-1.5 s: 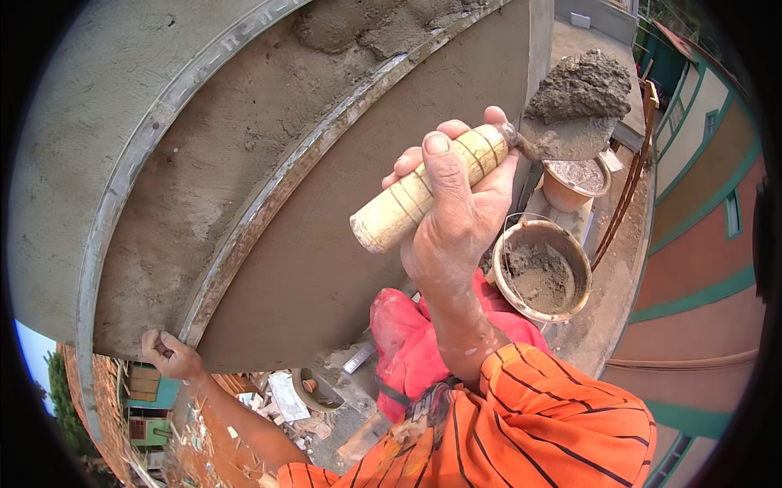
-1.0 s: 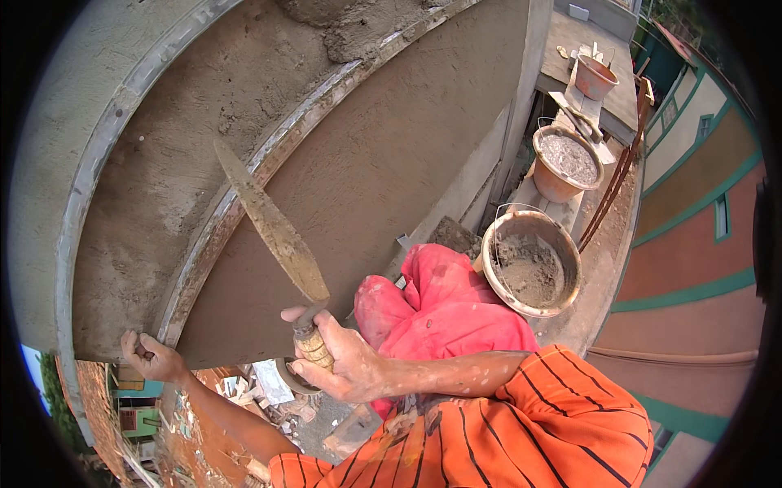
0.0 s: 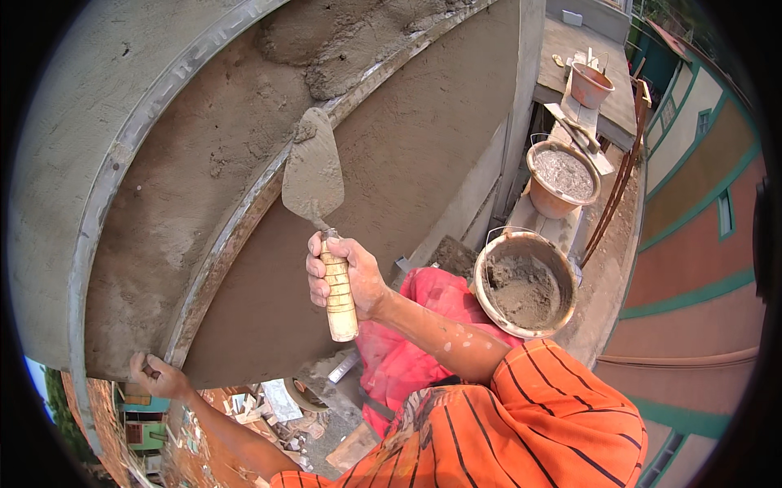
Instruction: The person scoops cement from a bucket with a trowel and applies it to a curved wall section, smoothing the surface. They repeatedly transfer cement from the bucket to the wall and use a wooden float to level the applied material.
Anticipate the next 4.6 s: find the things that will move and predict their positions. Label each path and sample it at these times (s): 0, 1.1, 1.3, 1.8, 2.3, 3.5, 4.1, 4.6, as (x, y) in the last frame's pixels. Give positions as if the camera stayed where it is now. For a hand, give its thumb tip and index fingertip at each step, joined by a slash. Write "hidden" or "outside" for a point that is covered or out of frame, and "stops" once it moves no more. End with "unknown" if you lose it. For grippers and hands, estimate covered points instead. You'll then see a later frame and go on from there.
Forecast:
trowel with wooden handle: (321, 217) (554, 282) (599, 278) (565, 333) (546, 294) (278, 141) (455, 239) (582, 289)
left hand: (145, 356)/(138, 352) (493, 273)/(492, 263) (513, 289)/(512, 261) (530, 283)/(525, 261) (485, 277)/(488, 269) (281, 404)/(283, 394) (418, 317)/(416, 305) (500, 289)/(494, 260)
right hand: (330, 242)/(319, 250) (572, 295)/(576, 293) (609, 287)/(618, 290) (574, 339)/(577, 350) (561, 324)/(555, 326) (216, 190)/(269, 144) (480, 290)/(484, 278) (587, 280)/(582, 287)

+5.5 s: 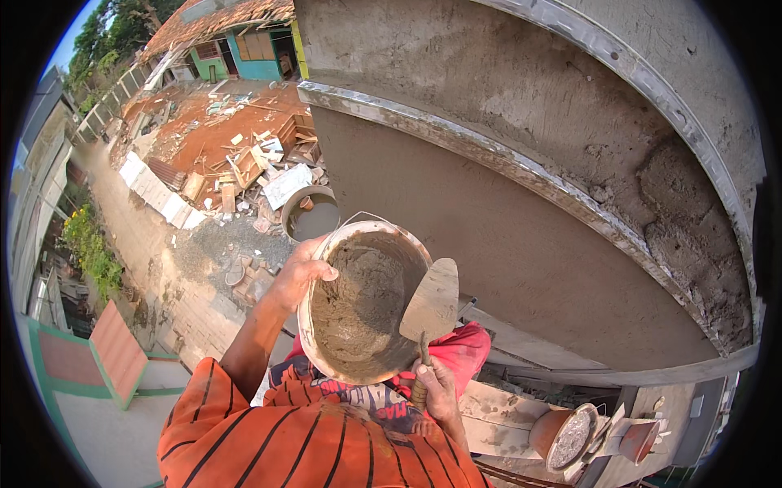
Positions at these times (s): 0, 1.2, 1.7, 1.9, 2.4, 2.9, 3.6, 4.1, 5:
trowel with wooden handle: (426, 327) (409, 325) (439, 296) (404, 337) (406, 326) (341, 275) (534, 199) (389, 324) (330, 313)
cement bucket with wire handle: (367, 303) (359, 276) (356, 278) (364, 283) (362, 276) (373, 266) (361, 279) (372, 283) (376, 262)
left hand: (331, 275)/(353, 242) (348, 243)/(362, 230) (359, 253)/(375, 230) (373, 262)/(389, 233) (348, 246)/(363, 229) (343, 262)/(357, 238) (343, 255)/(359, 231) (371, 257)/(388, 235) (351, 259)/(365, 236)
right hand: (422, 364)/(415, 366) (421, 340)/(429, 339) (448, 324)/(459, 316) (415, 343)/(425, 340) (426, 346)/(434, 344) (391, 294)/(397, 272) (558, 216)/(559, 227) (401, 342)/(411, 340) (395, 306)/(402, 279)

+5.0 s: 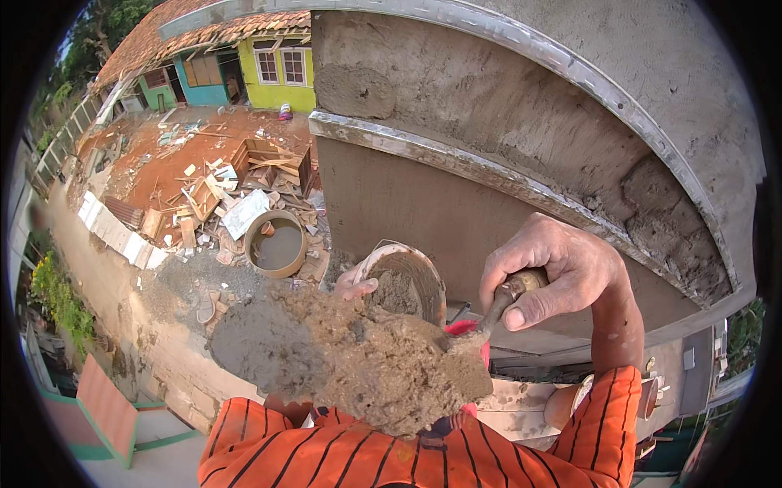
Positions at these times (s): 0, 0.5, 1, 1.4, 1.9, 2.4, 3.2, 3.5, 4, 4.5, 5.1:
trowel with wooden handle: (434, 348) (548, 243) (419, 350) (431, 336) (415, 293) (432, 115) (426, 340) (429, 338) (446, 312) (403, 308) (579, 158)
cement bucket with wire handle: (401, 288) (395, 309) (403, 309) (396, 304) (397, 337) (398, 306) (411, 308) (405, 306) (394, 303) (408, 275) (400, 306)
left hand: (373, 288)/(379, 264) (374, 282)/(378, 261) (400, 282)/(407, 259) (376, 275)/(384, 254) (367, 288)/(374, 261) (369, 285)/(378, 256) (413, 285)/(421, 259) (396, 278)/(403, 255) (378, 274)/(386, 254) (372, 288)/(380, 261) (376, 287)/(388, 257)
right hand: (503, 327)/(489, 304) (582, 247)/(581, 253) (439, 362)/(444, 359) (456, 349)/(461, 344) (472, 315)/(476, 296) (463, 125)/(468, 150) (439, 349)/(450, 344) (446, 354)/(449, 347) (473, 330)/(476, 320) (475, 318)/(471, 290) (599, 185)/(591, 207)

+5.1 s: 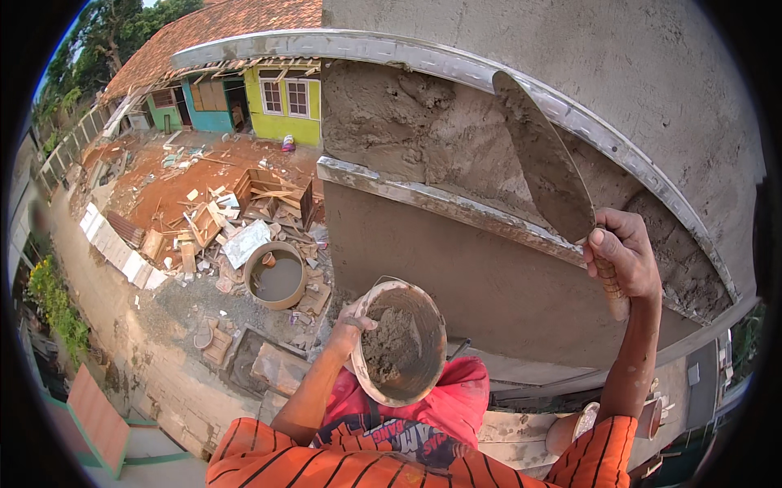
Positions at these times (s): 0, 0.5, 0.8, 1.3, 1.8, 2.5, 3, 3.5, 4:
trowel with wooden handle: (568, 201) (425, 187) (433, 155) (501, 155) (460, 330) (442, 350) (410, 373) stops
cement bucket with wire handle: (397, 343) (399, 343) (400, 344) (401, 344) (393, 388) (394, 341) (390, 344) stops
right hand: (589, 225)/(581, 244) (482, 196)/(488, 182) (489, 166)/(495, 155) (548, 174)/(557, 168) (539, 329)/(545, 302) (475, 353)/(479, 339) (389, 102)/(376, 99) (348, 61)/(340, 59) (338, 61)/(342, 54)

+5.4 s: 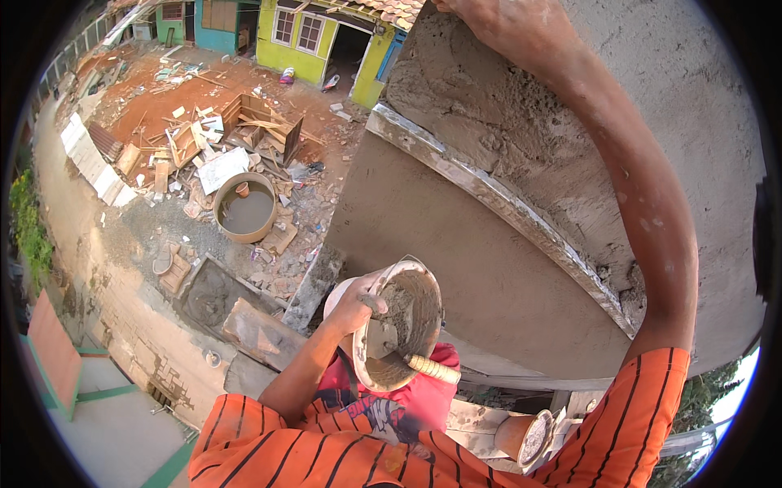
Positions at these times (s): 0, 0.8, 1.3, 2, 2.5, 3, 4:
trowel with wooden handle: (403, 357) (393, 344) (407, 331) (437, 291) (572, 111) (462, 322) (400, 298)
cement bucket with wire handle: (393, 326) (398, 324) (403, 327) (390, 332) (389, 324) (390, 325) (386, 341)
left hand: (386, 309)/(402, 273) (387, 300)/(400, 271) (405, 294)/(407, 274) (370, 283)/(377, 269) (381, 290)/(392, 271) (386, 292)/(397, 272) (377, 300)/(376, 272)
right hand: (463, 5)/outside (403, 364)/(413, 354) (416, 347)/(430, 339) (477, 326)/(485, 308) (586, 151)/(577, 175) (482, 337)/(496, 328) (476, 313)/(475, 296)

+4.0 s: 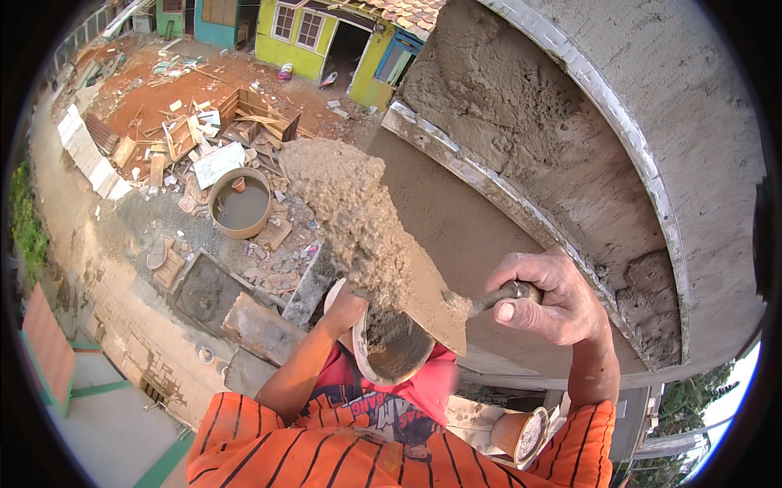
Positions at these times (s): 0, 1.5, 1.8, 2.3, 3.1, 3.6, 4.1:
trowel with wooden handle: (434, 293) (497, 236) (482, 187) (476, 315) (442, 342) (604, 401) (629, 341)
cement bucket with wire handle: (391, 339) (398, 320) (399, 321) (402, 322) (408, 323) (401, 311) (403, 317)
left hand: (383, 298)/(382, 270) (401, 290)/(410, 269) (401, 293)/(410, 267) (409, 297)/(418, 272) (399, 290)/(400, 269) (385, 283)/(390, 261) (385, 283)/(393, 264)
right hand: (494, 309)/(491, 294) (558, 264)/(571, 242) (525, 179)/(530, 201) (506, 337)/(517, 328) (449, 364)/(450, 354) (576, 397)/(565, 375) (641, 358)/(639, 346)

